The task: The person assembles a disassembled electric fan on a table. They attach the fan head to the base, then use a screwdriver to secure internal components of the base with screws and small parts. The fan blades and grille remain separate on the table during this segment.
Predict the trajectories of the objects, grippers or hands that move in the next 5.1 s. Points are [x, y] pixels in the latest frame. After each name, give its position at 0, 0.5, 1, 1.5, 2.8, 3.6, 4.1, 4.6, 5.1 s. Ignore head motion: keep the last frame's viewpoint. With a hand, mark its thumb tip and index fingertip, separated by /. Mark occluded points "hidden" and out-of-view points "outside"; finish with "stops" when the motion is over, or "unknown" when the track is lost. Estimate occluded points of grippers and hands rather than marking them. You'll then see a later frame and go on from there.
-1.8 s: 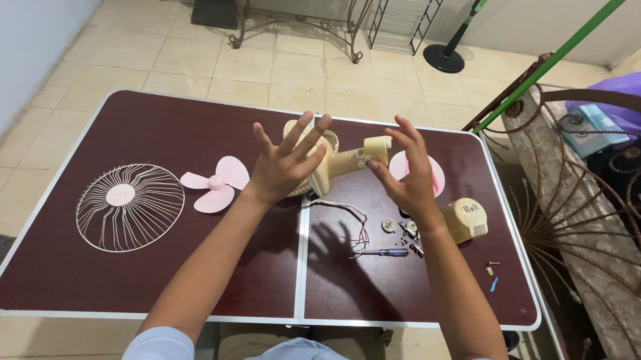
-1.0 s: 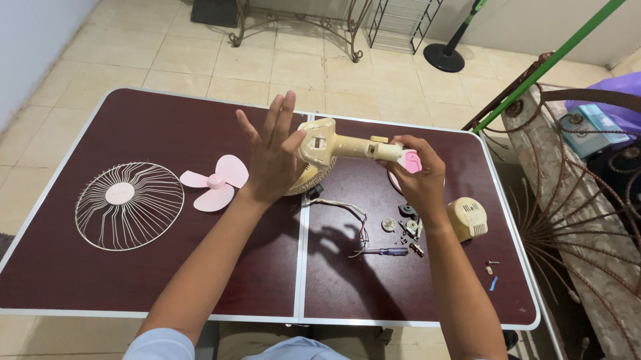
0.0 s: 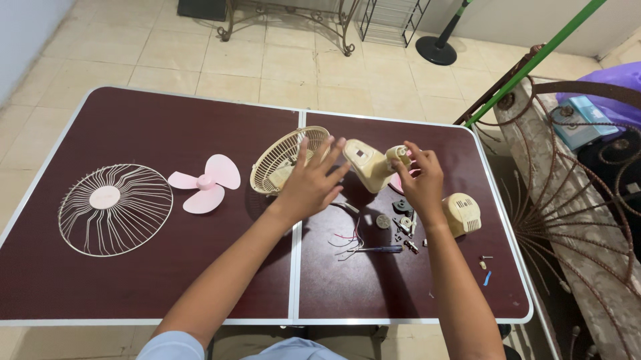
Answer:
cream plastic fan stand: [375, 164] [375, 173] [377, 173] [369, 177] [349, 189] stops
cream fan head with rear grille and motor: [288, 162] [288, 162] [288, 162] [288, 162] [295, 164] [311, 112] [318, 98] [327, 105] [323, 97]
left hand: [340, 190]/[349, 164] [353, 213]/[363, 190] [353, 212]/[367, 193] [320, 200]/[324, 161] [279, 198]/[286, 187] [291, 165]/[291, 138] [300, 157]/[321, 145] [313, 173]/[324, 161] [298, 160]/[300, 159]
right hand: [395, 161]/[404, 143] [383, 169]/[392, 148] [381, 172]/[389, 151] [369, 175]/[375, 159] [311, 197]/[314, 188] [342, 151]/[343, 138] [352, 139]/[357, 127] [355, 145]/[359, 130] [362, 141]/[364, 129]

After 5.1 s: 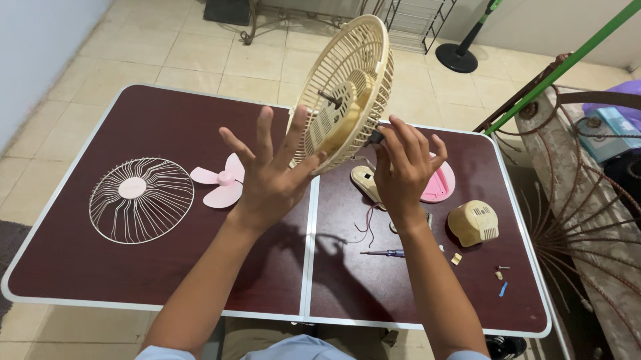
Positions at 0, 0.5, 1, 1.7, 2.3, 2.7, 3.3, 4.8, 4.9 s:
cream fan head with rear grille and motor: [344, 98] [352, 100] [355, 102] [334, 105] [332, 114] [331, 128] [318, 140] [301, 153] [300, 151]
left hand: [316, 158]/[318, 158] [307, 159]/[306, 168] [309, 153]/[299, 145] [301, 162]/[268, 109] [299, 171]/[291, 139] [313, 188]/[308, 141] [317, 178]/[305, 143] [306, 182]/[306, 170] [305, 181]/[309, 165]
right hand: [379, 142]/[382, 130] [365, 149]/[384, 119] [366, 152]/[384, 126] [350, 161]/[371, 142] [364, 154]/[382, 137] [362, 162]/[381, 130] [353, 158]/[357, 143] [320, 171]/[312, 173] [320, 171]/[314, 172]

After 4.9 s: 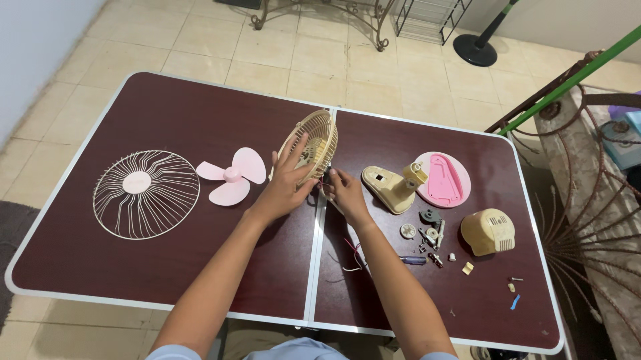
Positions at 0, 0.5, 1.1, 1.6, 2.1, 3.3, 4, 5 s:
cream plastic fan stand: [394, 188] [394, 188] [394, 188] [394, 188] [394, 188] [394, 188] [395, 182] [393, 201]
left hand: [316, 183]/[320, 166] [315, 187]/[321, 174] [314, 191]/[318, 178] [313, 198]/[317, 187] [311, 204]/[317, 192] [324, 210]/[329, 183] [356, 245]/[372, 226] [386, 200]/[384, 170]
right hand: [331, 171]/[324, 171] [326, 183]/[324, 175] [326, 188]/[332, 177] [324, 194]/[331, 182] [324, 195]/[331, 182] [383, 182]/[388, 172] [405, 181]/[417, 160] [386, 207]/[394, 184]

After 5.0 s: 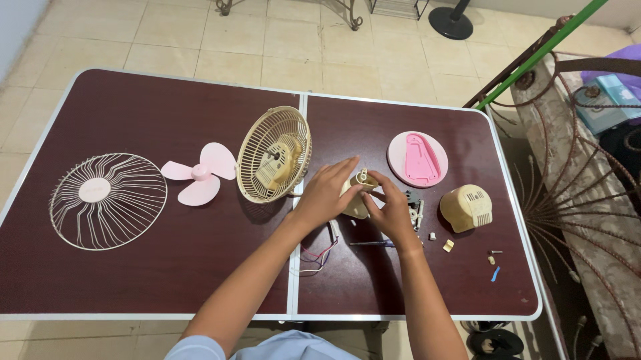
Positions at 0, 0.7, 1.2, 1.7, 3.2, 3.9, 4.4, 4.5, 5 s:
cream plastic fan stand: [358, 193] [354, 198] [353, 199] [352, 197] [355, 199] [357, 199] [337, 196] stops
left hand: [360, 188]/[356, 157] [358, 188]/[362, 168] [356, 190]/[361, 172] [356, 193]/[361, 167] [351, 193]/[364, 171] [362, 196]/[370, 168] [396, 220]/[414, 196] [399, 225]/[419, 203] [403, 232]/[415, 209]
right hand: [362, 194]/[368, 170] [357, 197]/[370, 178] [355, 198]/[369, 182] [356, 196]/[371, 179] [349, 200]/[369, 177] [370, 208]/[376, 195] [408, 213]/[412, 206] [413, 215]/[417, 208] [431, 221]/[435, 218]

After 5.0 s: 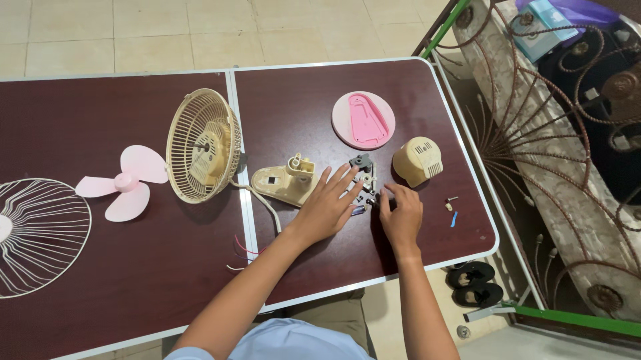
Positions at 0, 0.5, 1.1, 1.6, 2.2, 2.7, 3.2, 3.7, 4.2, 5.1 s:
left hand: [354, 208]/[361, 182] [353, 211]/[353, 187] [354, 218]/[355, 200] [352, 220]/[353, 205] [347, 216]/[350, 197] [335, 210]/[344, 195] [333, 203]/[339, 178] [335, 196]/[342, 183] [339, 193]/[340, 189] [350, 205]/[348, 199]
right hand: [382, 191]/[386, 186] [375, 186]/[379, 179] [380, 189]/[382, 186] [380, 194]/[378, 186] [365, 191]/[372, 188] [372, 187]/[376, 186] [380, 190]/[385, 187] [382, 193]/[385, 189] stops

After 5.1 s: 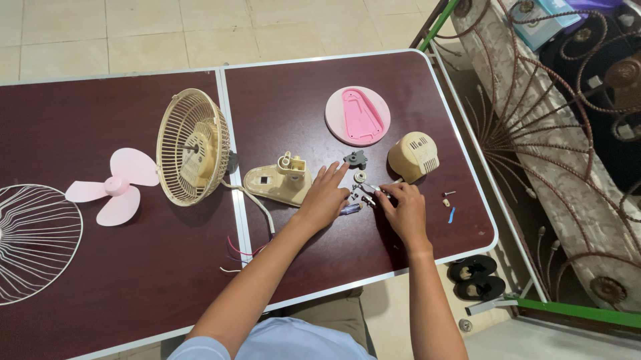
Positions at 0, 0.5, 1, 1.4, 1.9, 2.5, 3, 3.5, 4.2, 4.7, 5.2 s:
cream plastic fan stand: [278, 181] [278, 181] [278, 181] [278, 181] [278, 181] [278, 181] [278, 181] [278, 181] [278, 181] [278, 181] [293, 181]
flat metal link arm: [372, 188] [372, 188] [373, 188] [371, 188] [370, 187] [372, 186] [372, 186] [375, 184] [371, 176] [368, 172] [365, 167]
left hand: [345, 205]/[344, 198] [355, 202]/[352, 192] [352, 200]/[347, 198] [349, 199]/[346, 195] [347, 206]/[343, 199] [346, 195]/[342, 186] [336, 207]/[339, 201] [339, 202]/[342, 200] [354, 201]/[355, 194] [344, 194]/[343, 184] [293, 168]/[289, 158]
right hand: [378, 194]/[382, 189] [378, 194]/[382, 189] [379, 194]/[382, 189] [379, 194]/[381, 190] [377, 194]/[380, 188] [379, 193]/[382, 188] [380, 193]/[383, 188] [381, 192]/[385, 186] [374, 188]/[377, 180] [373, 179]/[374, 165] [357, 174]/[362, 159]

